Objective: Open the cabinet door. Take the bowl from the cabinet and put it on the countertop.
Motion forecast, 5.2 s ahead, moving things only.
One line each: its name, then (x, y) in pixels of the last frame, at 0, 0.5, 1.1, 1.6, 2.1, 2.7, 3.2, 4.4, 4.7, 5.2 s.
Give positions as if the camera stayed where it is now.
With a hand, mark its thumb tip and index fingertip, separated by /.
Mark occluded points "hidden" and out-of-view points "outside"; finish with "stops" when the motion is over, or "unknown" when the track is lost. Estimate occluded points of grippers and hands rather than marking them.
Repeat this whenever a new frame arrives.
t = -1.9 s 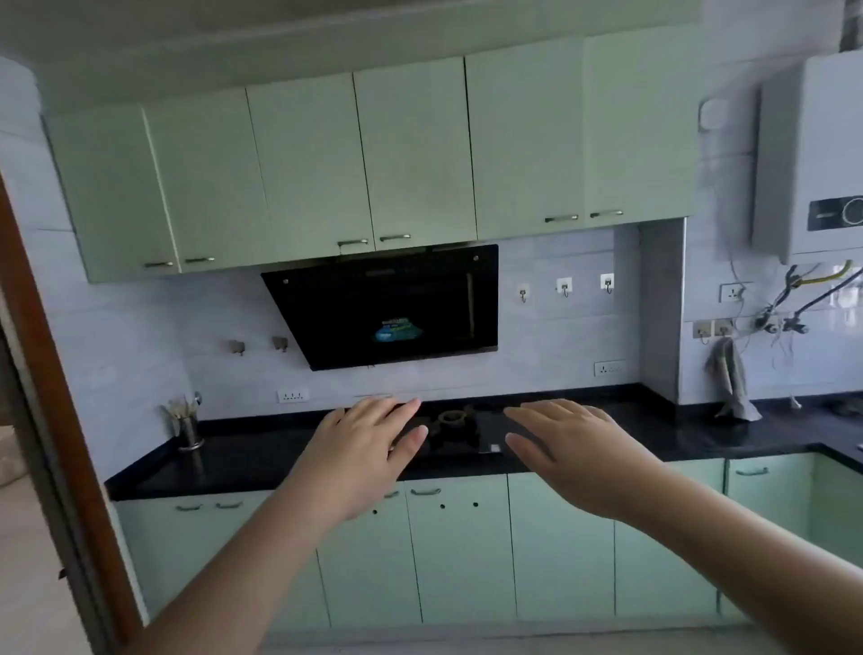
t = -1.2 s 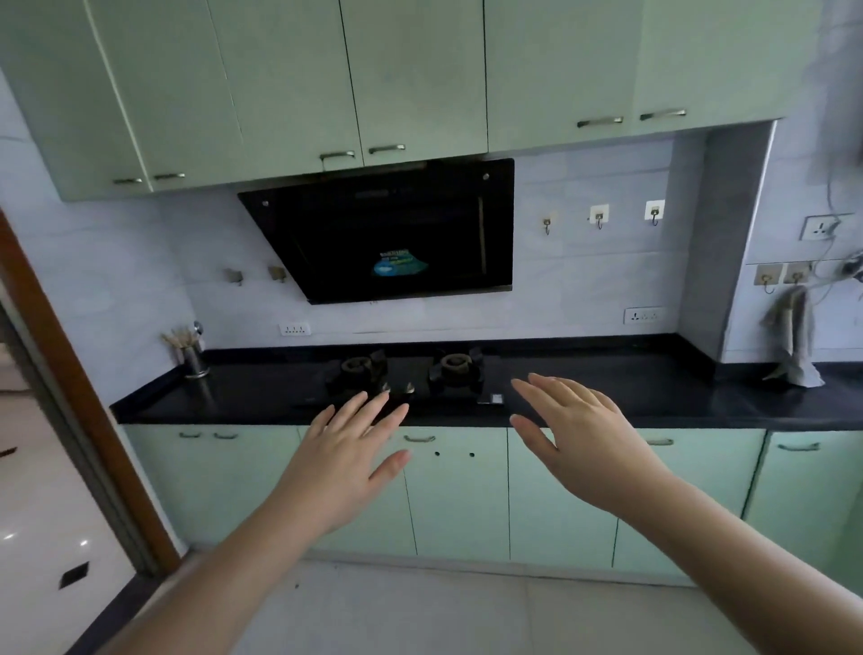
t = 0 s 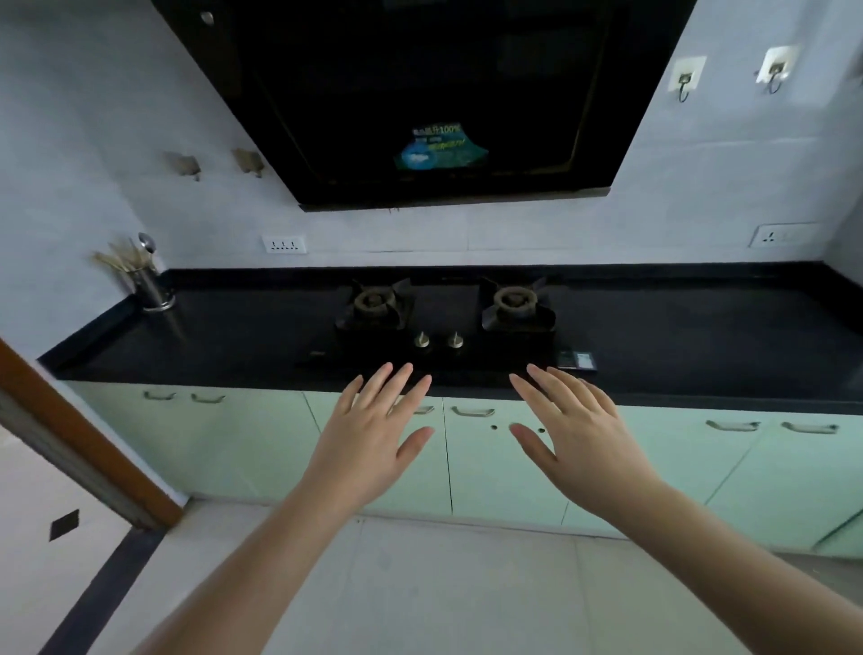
pale green cabinet door: (394, 466) (394, 466) (394, 466) (394, 466) (386, 463) (395, 465) (366, 469) (340, 485) (338, 490) (318, 488)
pale green cabinet door: (506, 466) (506, 466) (506, 466) (506, 466) (524, 468) (532, 474) (555, 497) (606, 533) (628, 527) (628, 527)
left hand: (429, 424)/(422, 377) (432, 403)/(428, 374) (399, 411)/(405, 394) (420, 424)/(422, 407) (430, 427)/(424, 410) (415, 439)/(415, 433) (400, 449)/(393, 469) (351, 520)/(348, 512) (348, 527)/(344, 515) (278, 544)/(279, 526)
right hand: (516, 421)/(514, 373) (467, 389)/(472, 368) (423, 405)/(436, 385) (438, 422)/(452, 403) (448, 421)/(464, 409) (448, 432)/(464, 430) (462, 469)/(471, 467) (582, 558)/(591, 529) (550, 541)/(558, 514) (417, 511)/(423, 481)

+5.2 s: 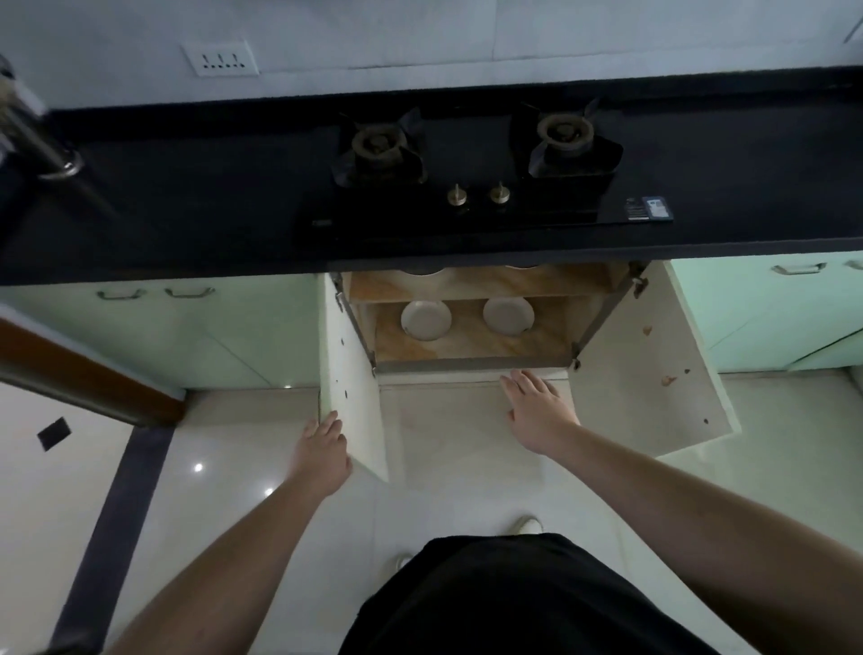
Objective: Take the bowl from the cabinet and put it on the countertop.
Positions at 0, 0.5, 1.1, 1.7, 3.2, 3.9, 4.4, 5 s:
pale green cabinet door: (351, 378) (321, 382) (328, 337) stops
left hand: (347, 452)/(338, 431) (280, 466)/(277, 433) (357, 416)/(346, 386) (384, 369)/(368, 337) (424, 322)/(416, 302) (417, 308)/(411, 294) (399, 273)/(394, 258) (394, 271)/(394, 266)
right hand: (508, 403)/(505, 369) (434, 411)/(436, 373) (472, 389)/(476, 351) (467, 361)/(470, 326) (444, 310)/(445, 290) (434, 305)/(437, 287) (440, 272)/(444, 255) (450, 269)/(451, 263)

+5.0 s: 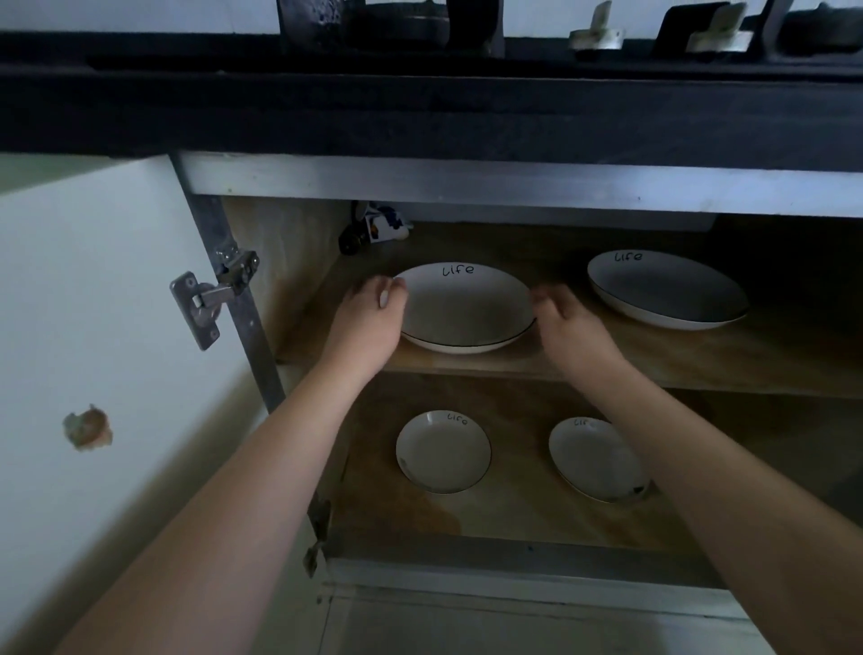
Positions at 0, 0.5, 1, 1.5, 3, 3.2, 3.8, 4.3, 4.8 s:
white shallow bowl with 'Life' print: (460, 307) (463, 317) (475, 323) (468, 323) hidden hidden hidden hidden hidden
left hand: (400, 279)/(401, 283) (349, 274)/(379, 306) (351, 299)/(391, 331) (282, 321)/(352, 356) unknown
right hand: (538, 290)/(532, 288) (546, 304)/(536, 304) (552, 320)/(540, 328) (596, 333)/(562, 336) unknown

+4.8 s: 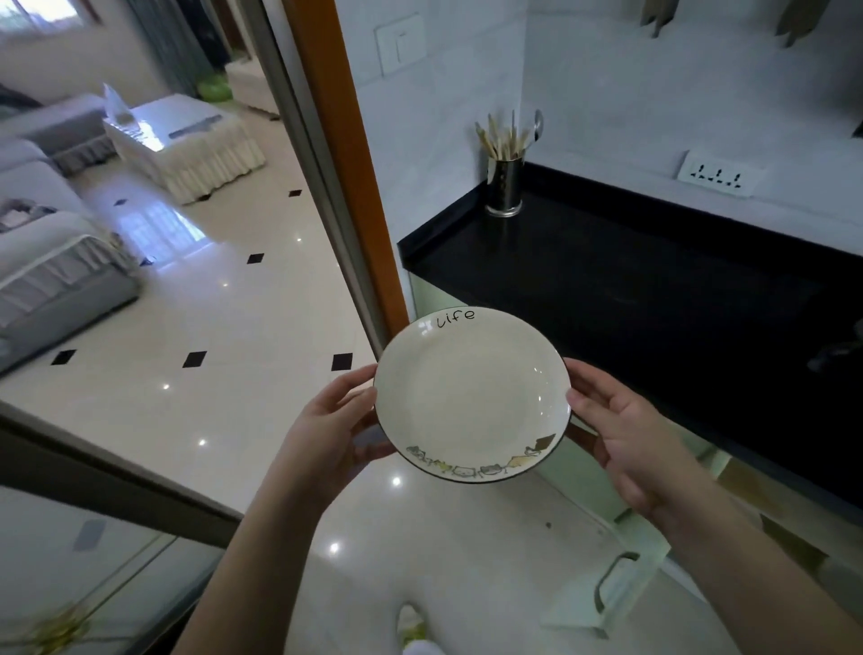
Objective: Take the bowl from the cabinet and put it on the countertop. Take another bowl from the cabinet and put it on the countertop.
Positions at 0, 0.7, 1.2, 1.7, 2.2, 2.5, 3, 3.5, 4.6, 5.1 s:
white shallow bowl with 'Life' print: (472, 393) (409, 271) (480, 240) (496, 245) (500, 244) (501, 244) (502, 242) (509, 234) stops
left hand: (377, 388)/(390, 370) (350, 254)/(361, 242) (438, 224)/(442, 219) (460, 229)/(463, 229) (468, 232)/(475, 221) (469, 231)/(477, 226) (468, 228)/(472, 224) (482, 224)/(488, 210) (594, 287)/(632, 273) (593, 347)/(662, 344)
right hand: (566, 392)/(555, 364) (476, 288)/(470, 262) (528, 255)/(528, 239) (534, 258)/(537, 246) (533, 258)/(542, 253) (532, 257)/(541, 250) (528, 251)/(542, 252) (536, 250)/(546, 253) (617, 312)/(669, 314) (577, 393)/(640, 434)

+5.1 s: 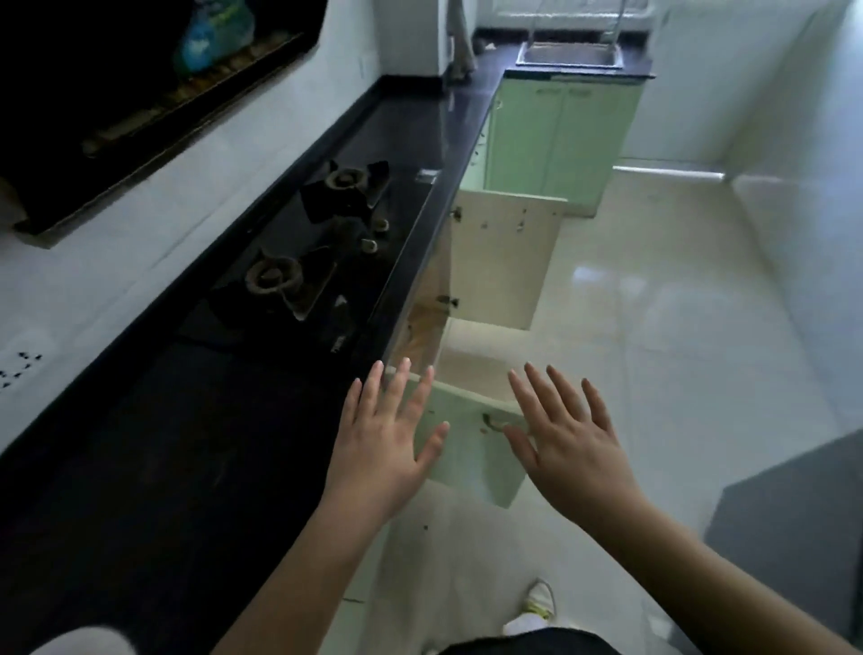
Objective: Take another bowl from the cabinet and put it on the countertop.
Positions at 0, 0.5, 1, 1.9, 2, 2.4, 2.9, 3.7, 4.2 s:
left hand: (443, 420)/(426, 360) (684, 406)/(672, 345) (756, 369)/(744, 319) (705, 235)/(691, 209) (702, 221)/(683, 198) (659, 195)/(620, 187) (557, 201)/(524, 203) (490, 222)/(470, 229) (462, 263)/(442, 264)
right hand: (509, 422)/(515, 371) (738, 430)/(768, 384) (809, 388)/(844, 353) (765, 236)/(766, 216) (764, 219)/(756, 205) (708, 182)/(688, 171) (585, 177)/(566, 164) (497, 208)/(479, 210) (468, 253)/(453, 249)

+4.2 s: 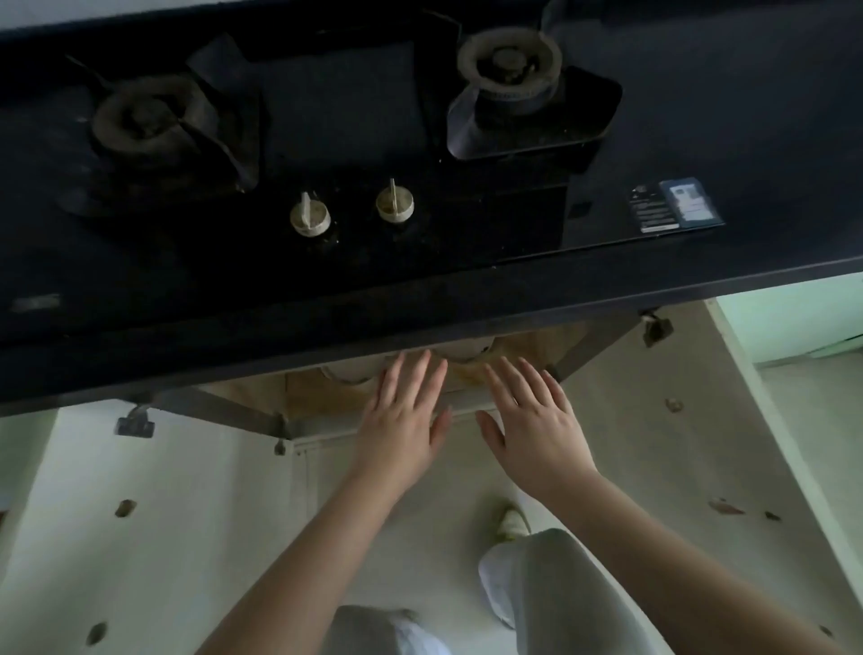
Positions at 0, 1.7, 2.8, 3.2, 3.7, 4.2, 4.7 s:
white shallow bowl with 'Life' print: hidden (458, 264) (456, 273) (452, 291) (450, 344) (440, 475) outside
left hand: (450, 409)/(438, 364) (430, 282)/(430, 259) (389, 262)/(402, 268) (376, 282)/(394, 286) (386, 316)/(399, 320) (348, 468)/(366, 457) outside
right hand: (480, 412)/(490, 367) (500, 290)/(503, 281) (511, 276)/(503, 268) (516, 288)/(508, 282) (521, 321)/(504, 320) (526, 457)/(504, 452) outside

